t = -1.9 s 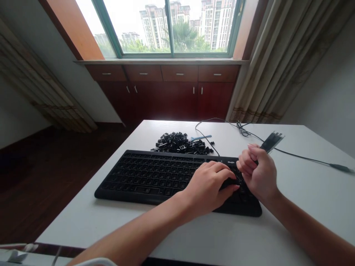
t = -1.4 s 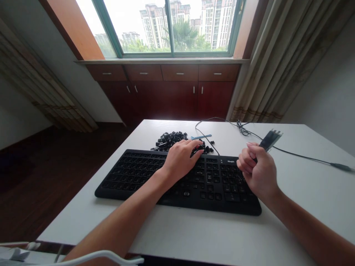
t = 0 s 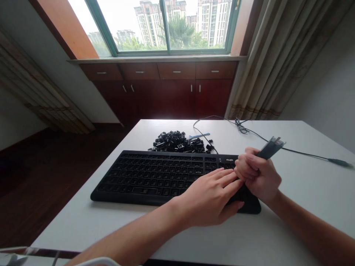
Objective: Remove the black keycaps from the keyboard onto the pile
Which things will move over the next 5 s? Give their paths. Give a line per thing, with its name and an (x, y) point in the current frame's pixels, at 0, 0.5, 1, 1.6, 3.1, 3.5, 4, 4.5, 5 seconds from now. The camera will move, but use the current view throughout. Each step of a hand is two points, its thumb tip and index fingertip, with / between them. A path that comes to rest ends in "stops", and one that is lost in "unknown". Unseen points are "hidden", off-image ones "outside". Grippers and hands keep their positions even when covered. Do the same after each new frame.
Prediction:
dark keycap puller: (263, 154) (268, 152) (264, 153) (278, 157) (263, 145) (268, 140) (262, 141) (235, 144) (243, 150)
left hand: (246, 206)/(249, 184) (249, 214)/(248, 189) (276, 209)/(238, 147) (288, 214)/(243, 147) (221, 155)/(221, 151) (242, 222)/(246, 181) (248, 221)/(240, 183) (233, 202)/(220, 191) (231, 200)/(219, 195)
right hand: (245, 157)/(257, 171) (249, 152)/(261, 167) (245, 152)/(255, 170) (255, 153)/(265, 171) (246, 144)/(257, 157) (251, 139)/(261, 152) (245, 141)/(257, 155) (221, 143)/(232, 159) (228, 148)/(239, 166)

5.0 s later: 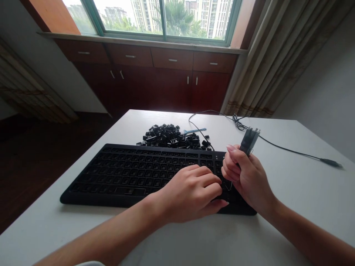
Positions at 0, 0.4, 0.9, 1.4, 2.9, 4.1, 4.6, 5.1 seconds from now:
dark keycap puller: (245, 149) (246, 158) (247, 165) (266, 171) (264, 149) (260, 169) (259, 170) (270, 165)
left hand: (228, 203)/(215, 197) (232, 201)/(219, 175) (266, 234)/(231, 152) (279, 241)/(247, 175) (230, 192)/(232, 190) (227, 194)/(222, 178) (244, 218)/(234, 160) (236, 204)/(236, 163)
right hand: (227, 146)/(238, 166) (227, 157)/(236, 176) (227, 160)/(236, 182) (240, 163)/(249, 187) (244, 147)/(255, 164) (232, 165)/(243, 183) (235, 166)/(245, 189) (243, 161)/(252, 182)

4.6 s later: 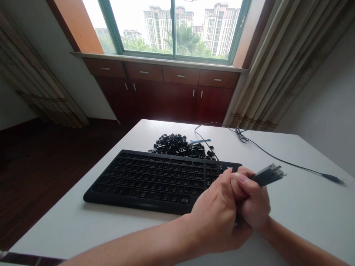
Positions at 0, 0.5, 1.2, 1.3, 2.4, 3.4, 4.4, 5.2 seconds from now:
dark keycap puller: (260, 179) (268, 175) (275, 155) (274, 155) (270, 156) (253, 157) (254, 171) (255, 161)
left hand: (247, 225)/(238, 169) (240, 211)/(239, 172) outside outside (207, 166)/(211, 165) (224, 198)/(240, 185) (241, 216)/(230, 162) (274, 232)/(234, 158)
right hand: (238, 174)/(247, 196) (245, 170)/(254, 189) (256, 152)/(266, 167) (254, 152)/(264, 167) (251, 153)/(262, 167) (238, 158)/(249, 172) (236, 168)/(245, 187) (240, 164)/(252, 179)

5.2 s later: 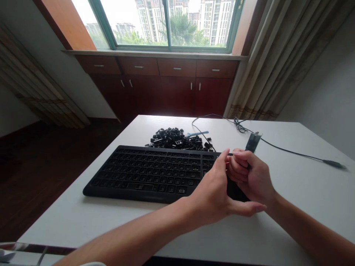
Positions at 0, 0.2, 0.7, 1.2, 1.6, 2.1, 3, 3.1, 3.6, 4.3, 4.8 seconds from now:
dark keycap puller: (250, 149) (255, 158) (265, 167) (267, 166) (281, 151) (272, 147) (258, 145) (258, 145) (255, 136) (259, 146) (254, 151)
left hand: (268, 217)/(229, 148) (260, 216)/(225, 148) (264, 222)/(236, 161) (269, 220)/(246, 171) (245, 203)/(240, 178) (227, 185)/(235, 189) (227, 181)/(227, 176) (234, 196)/(230, 187) (237, 200)/(228, 196) (237, 199)/(236, 194) (236, 194)/(237, 194)
right hand: (235, 153)/(247, 168) (237, 160)/(249, 177) (239, 165)/(252, 182) (240, 161)/(253, 180) (254, 148)/(267, 163) (250, 145)/(262, 161) (241, 141)/(248, 158) (241, 141)/(247, 159) (240, 131)/(235, 142) (250, 139)/(251, 160) (243, 147)/(247, 169)

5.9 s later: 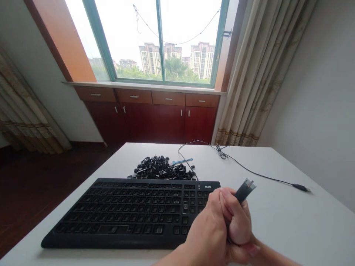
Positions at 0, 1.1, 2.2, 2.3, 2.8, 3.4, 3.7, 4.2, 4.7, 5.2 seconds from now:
dark keycap puller: (240, 196) (247, 179) (241, 180) (242, 180) (232, 186) (224, 197) (230, 203) (233, 209) (240, 215) (252, 194)
left hand: (252, 254)/(230, 191) (218, 214)/(221, 212) (224, 250)/(218, 232) (224, 256)/(214, 241) (213, 238)/(203, 237) (212, 234)/(209, 236) (218, 256)/(210, 207) outside/(227, 205) (233, 248)/(231, 229) (229, 260)/(221, 203)
right hand: (221, 191)/(231, 214) (230, 175)/(239, 196) (224, 176)/(234, 195) (224, 176)/(234, 195) (217, 183)/(228, 205) (209, 192)/(218, 216) (212, 201)/(221, 224) (216, 201)/(223, 230) (221, 203)/(227, 234) (233, 184)/(241, 208)

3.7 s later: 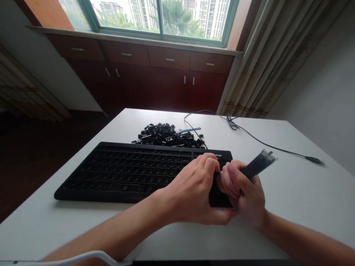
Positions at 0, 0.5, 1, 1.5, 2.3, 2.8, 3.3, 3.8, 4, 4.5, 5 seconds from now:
dark keycap puller: (251, 169) (255, 175) (265, 182) (283, 162) (264, 152) (252, 151) (252, 150) (248, 152) (244, 152) (241, 157) (255, 178)
left hand: (231, 213)/(223, 173) (255, 233)/(242, 172) (248, 208)/(246, 192) (239, 215)/(235, 169) (202, 154)/(201, 152) (178, 136)/(181, 133) (225, 188)/(231, 176) (233, 200)/(230, 196) (234, 199)/(231, 198) (235, 197)/(230, 199) (242, 222)/(236, 164)
right hand: (230, 167)/(237, 188) (235, 167)/(239, 194) (243, 169)/(245, 197) (259, 150)/(264, 175) (242, 145)/(251, 166) (242, 144)/(239, 164) (241, 147)/(243, 158) (235, 147)/(241, 167) (233, 148)/(237, 168) (230, 154)/(231, 168) (232, 169)/(237, 192)

